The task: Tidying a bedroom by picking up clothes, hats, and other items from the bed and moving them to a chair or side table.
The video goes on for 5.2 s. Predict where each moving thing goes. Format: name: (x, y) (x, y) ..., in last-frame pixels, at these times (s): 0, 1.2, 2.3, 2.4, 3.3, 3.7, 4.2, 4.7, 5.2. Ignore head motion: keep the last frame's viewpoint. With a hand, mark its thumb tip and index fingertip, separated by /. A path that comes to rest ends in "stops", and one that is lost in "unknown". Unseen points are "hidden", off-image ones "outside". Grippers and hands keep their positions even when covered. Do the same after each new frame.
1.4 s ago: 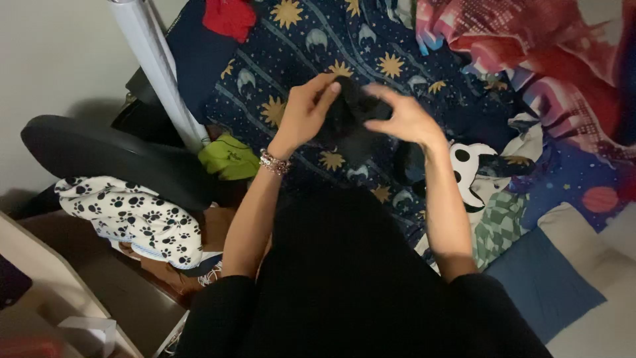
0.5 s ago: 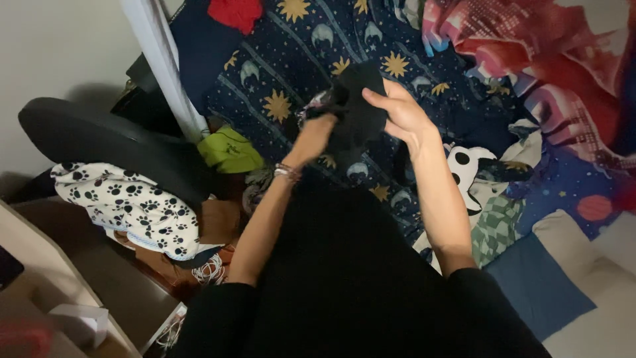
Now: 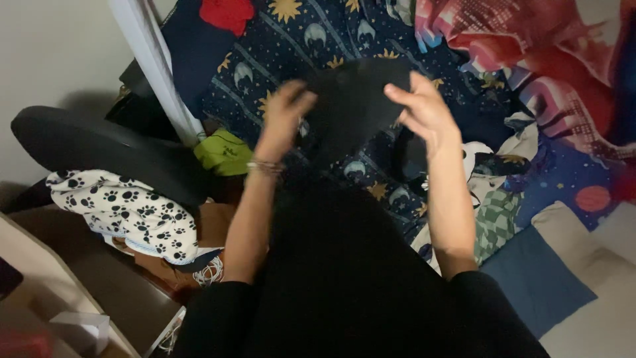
plain black garment: (353, 104) (269, 183) (113, 230) (102, 233) (166, 253) stops
light gray jeans: hidden outside outside outside outside outside outside (342, 83) (345, 143)
left hand: (310, 97)/(305, 86) (284, 183)/(274, 171) (180, 200)/(145, 197) (180, 195)/(151, 189) (347, 98)/(331, 81) (341, 94)/(325, 80) (336, 83)/(322, 76) (347, 124)/(334, 137) (340, 192)/(338, 198)
right hand: (389, 90)/(382, 73) (306, 190)/(286, 166) (257, 186)/(252, 174) (278, 184)/(274, 176) (385, 93)/(384, 91) (358, 18)/(359, 9) outside (360, 159)/(363, 155) (366, 145)/(359, 154)

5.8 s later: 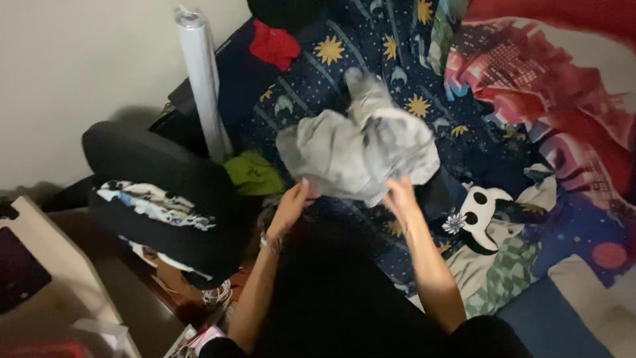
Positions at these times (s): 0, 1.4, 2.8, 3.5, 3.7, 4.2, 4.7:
light gray jeans: (360, 151) (268, 156) (179, 208) (170, 211) (163, 198) (259, 129) (259, 129)
left hand: (303, 178)/(312, 181) (244, 197)/(241, 178) (194, 207)/(167, 206) (208, 207)/(186, 205) (240, 181)/(226, 172) (311, 121)/(299, 111) (319, 102)/(303, 91)
right hand: (384, 177)/(384, 155) (305, 175)/(307, 145) (230, 225)/(207, 204) (255, 230)/(245, 214) (290, 206)/(287, 196) (339, 129)/(337, 126) (304, 71)/(304, 49)

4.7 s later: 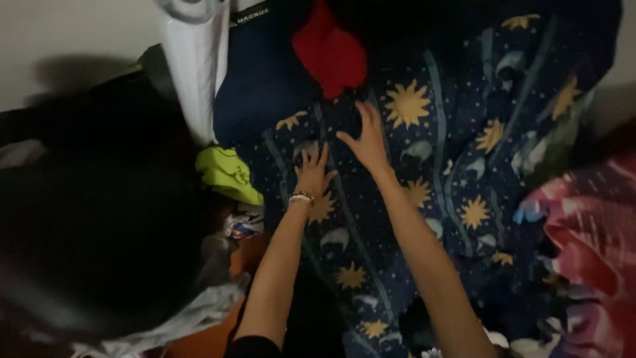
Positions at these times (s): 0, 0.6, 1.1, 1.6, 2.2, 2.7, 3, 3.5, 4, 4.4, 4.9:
red shirt: (331, 55) (318, 37) (317, 132) (311, 130) (310, 139) (302, 137) (314, 152) (230, 294) outside outside outside
black pinstriped garment with zipper: (397, 25) (397, 25) (397, 25) (397, 25) outside (405, 46) (409, 191) (304, 352) outside (78, 274) (80, 244)
left hand: (337, 170)/(327, 142) (332, 166)/(324, 139) (322, 164)/(326, 156) (326, 148)/(313, 145) (320, 150)/(303, 142) (320, 151)/(312, 160) (322, 176)/(311, 191) (242, 315)/(249, 298) outside outside outside
right hand: (338, 132)/(355, 102) (342, 63)/(349, 21) (341, 168)/(346, 144) (363, 78)/(375, 59) (378, 23)/(395, 22) (391, 117)/(396, 98) (396, 227)/(406, 205) (338, 353)/(359, 303) outside/(241, 338) (159, 277)/(151, 237) (154, 271)/(158, 242)

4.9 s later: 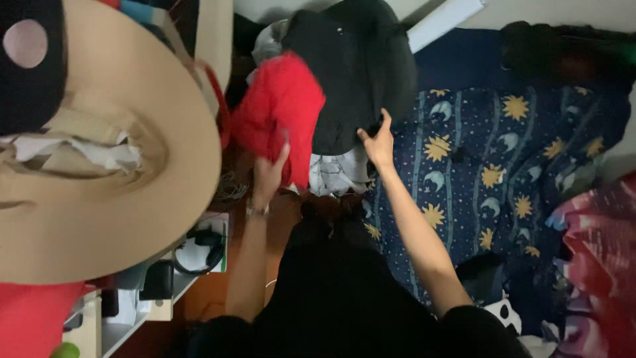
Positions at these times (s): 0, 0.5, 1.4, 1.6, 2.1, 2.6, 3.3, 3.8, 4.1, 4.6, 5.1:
red shirt: (280, 111) (310, 60) (313, 68) stops
black pinstriped garment with zipper: (343, 85) (353, 111) stops
small black item with strings: (459, 154) (459, 154) (459, 154) (459, 154) (463, 165) (412, 190) (386, 139) (327, 40) (320, 40) stops
left hand: (285, 147)/(285, 142) (317, 90)/(304, 74) (349, 170)/(346, 169) (388, 184)/(384, 186) (416, 178)/(409, 182) (426, 170)/(424, 177) (348, 100)/(360, 102) (313, 47)/(298, 28) (325, 67)/(313, 44) (335, 89)/(333, 73) (379, 103)/(379, 96)
right hand: (360, 131)/(387, 108) (375, 177)/(397, 165) (414, 142)/(439, 121) (408, 144)/(415, 127) (415, 147)/(425, 127) (413, 190)/(410, 192) (404, 141)/(400, 144) (339, 58)/(343, 37) (340, 76)/(344, 59) (365, 154)/(366, 148) (419, 174)/(419, 170)

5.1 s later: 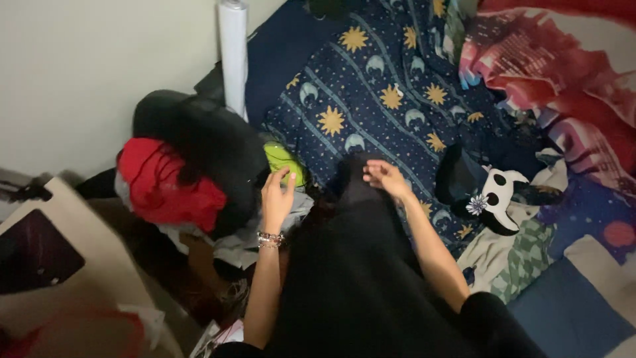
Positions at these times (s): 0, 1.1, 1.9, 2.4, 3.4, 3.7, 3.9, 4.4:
brown trousers: outside outside outside outside (426, 17) (422, 50) (410, 84) (415, 102)
dark green garment: (326, 7) (326, 7) outside outside (349, 59) stops
left hand: (293, 174)/(287, 168) (363, 46)/(346, 47) (361, 44)/(343, 41) (363, 40)/(343, 41) (406, 101)/(401, 102) (404, 108)/(405, 118) (409, 125)/(413, 133) (426, 143)/(432, 131)
right hand: (371, 168)/(367, 163) outside outside outside (456, 70)/(462, 73) (453, 96)/(463, 98) (433, 146)/(443, 147) (454, 122)/(418, 135)

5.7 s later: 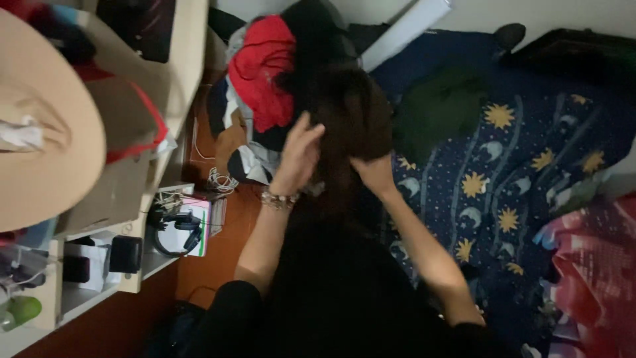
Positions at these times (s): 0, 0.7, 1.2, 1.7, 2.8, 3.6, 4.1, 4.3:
brown trousers: (348, 124) (301, 59) (318, 71) (308, 81) stops
dark green garment: (439, 111) (439, 111) (439, 111) (439, 111) (454, 140) (331, 60) (334, 50) (335, 45)
left hand: (317, 128)/(321, 113) (299, 96)/(291, 74) (308, 103)/(303, 82) (394, 169)/(399, 148) (387, 188)/(382, 182) (282, 117)/(283, 93) (310, 80)/(291, 51) (312, 75)/(286, 50)
right hand: (352, 156)/(356, 138) (293, 93)/(290, 72) (329, 140)/(332, 128) (424, 181)/(446, 182) (470, 165)/(471, 160) (347, 166)/(363, 128) (351, 96)/(367, 89) (355, 110)/(372, 100)

